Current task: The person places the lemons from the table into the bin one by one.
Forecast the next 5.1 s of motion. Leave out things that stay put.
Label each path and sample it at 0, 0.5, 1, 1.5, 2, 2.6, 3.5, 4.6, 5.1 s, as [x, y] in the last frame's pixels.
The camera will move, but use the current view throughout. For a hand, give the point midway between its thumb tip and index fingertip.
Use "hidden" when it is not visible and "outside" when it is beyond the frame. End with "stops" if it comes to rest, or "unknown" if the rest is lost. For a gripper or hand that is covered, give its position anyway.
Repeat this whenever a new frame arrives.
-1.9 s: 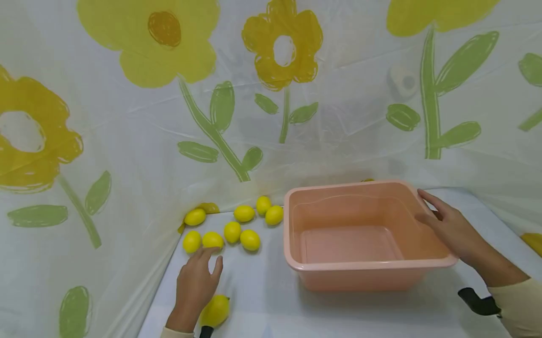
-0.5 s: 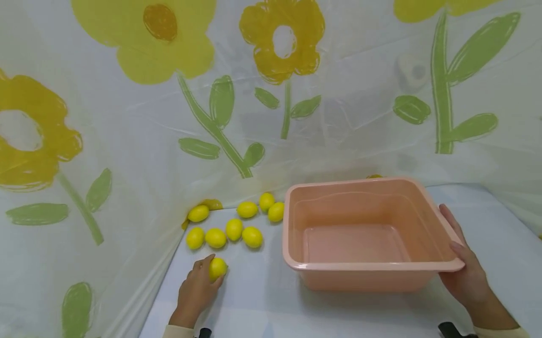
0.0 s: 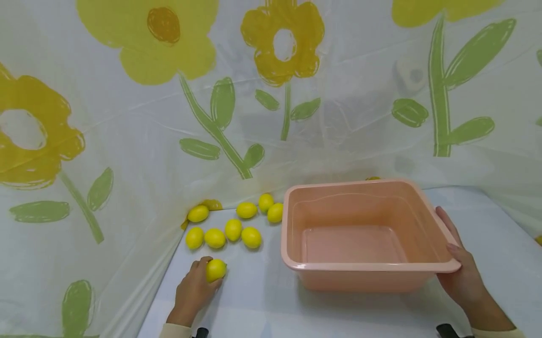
yellow lemon: [215, 270] [218, 259] [232, 234] [282, 205] [311, 199] [320, 216] [319, 234] [311, 249] [311, 254]
left hand: [214, 272] [218, 260] [234, 234] [283, 207] [314, 200] [322, 217] [318, 238] [307, 250] [310, 255]

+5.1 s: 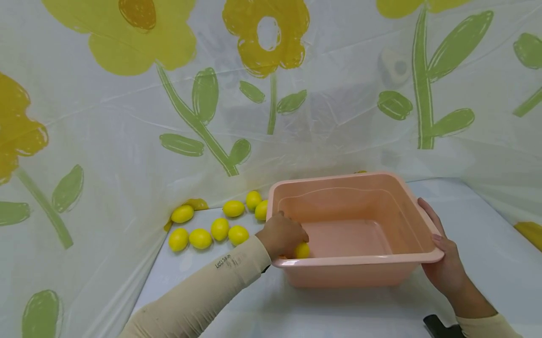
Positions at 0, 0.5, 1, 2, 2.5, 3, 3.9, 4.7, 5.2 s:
yellow lemon: [239, 236] [239, 236] [239, 236] [239, 236] [239, 236] [239, 237] [240, 231] [246, 199] [267, 189]
left hand: [300, 252] [296, 252] [313, 221] [248, 214] [242, 229] [243, 237] [244, 229] [249, 196] [270, 186]

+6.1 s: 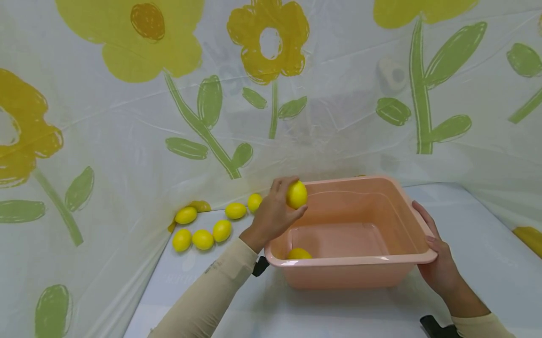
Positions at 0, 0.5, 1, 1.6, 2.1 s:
yellow lemon: [296, 194] [301, 199] [302, 206] [303, 212] [300, 216]
left hand: [302, 193] [306, 199] [308, 205] [309, 212] [307, 217]

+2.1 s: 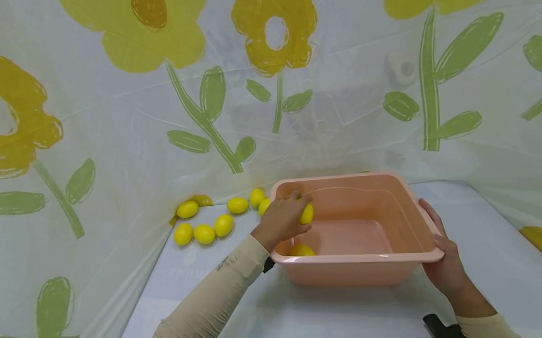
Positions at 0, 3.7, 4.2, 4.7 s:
yellow lemon: [304, 212] hidden [297, 239] [296, 243]

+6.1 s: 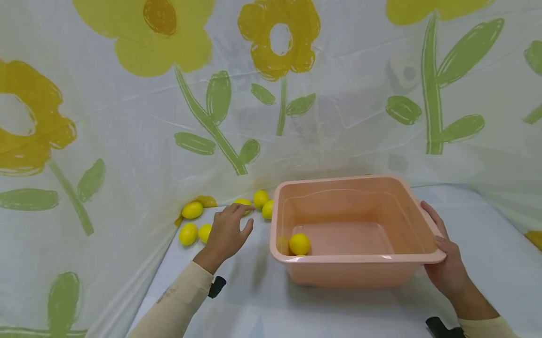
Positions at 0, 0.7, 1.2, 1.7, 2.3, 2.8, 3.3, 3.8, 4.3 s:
yellow lemon: [227, 225] [229, 226] [228, 225] [229, 225] [229, 225] [230, 229] [231, 232] [233, 235] [234, 237]
left hand: [251, 215] [235, 225] [234, 224] [234, 226] [229, 225] [231, 230] [234, 232] [234, 235] [236, 236]

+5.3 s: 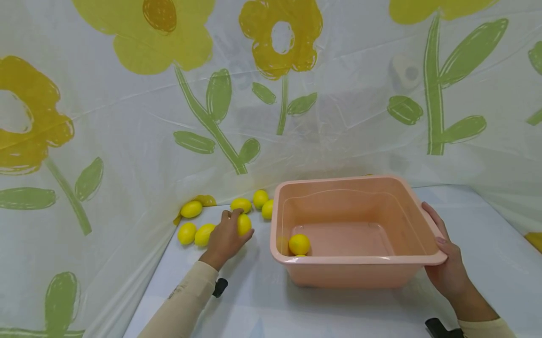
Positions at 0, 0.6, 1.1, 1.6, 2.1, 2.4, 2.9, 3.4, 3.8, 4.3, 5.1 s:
yellow lemon: [242, 225] [254, 215] [264, 212] [264, 212] [264, 210] [263, 209] [263, 208] [261, 207] [261, 201] [266, 198] [281, 195]
left hand: [246, 221] [258, 211] [269, 208] [270, 208] [269, 206] [268, 205] [267, 204] [265, 203] [265, 198] [270, 194] [286, 191]

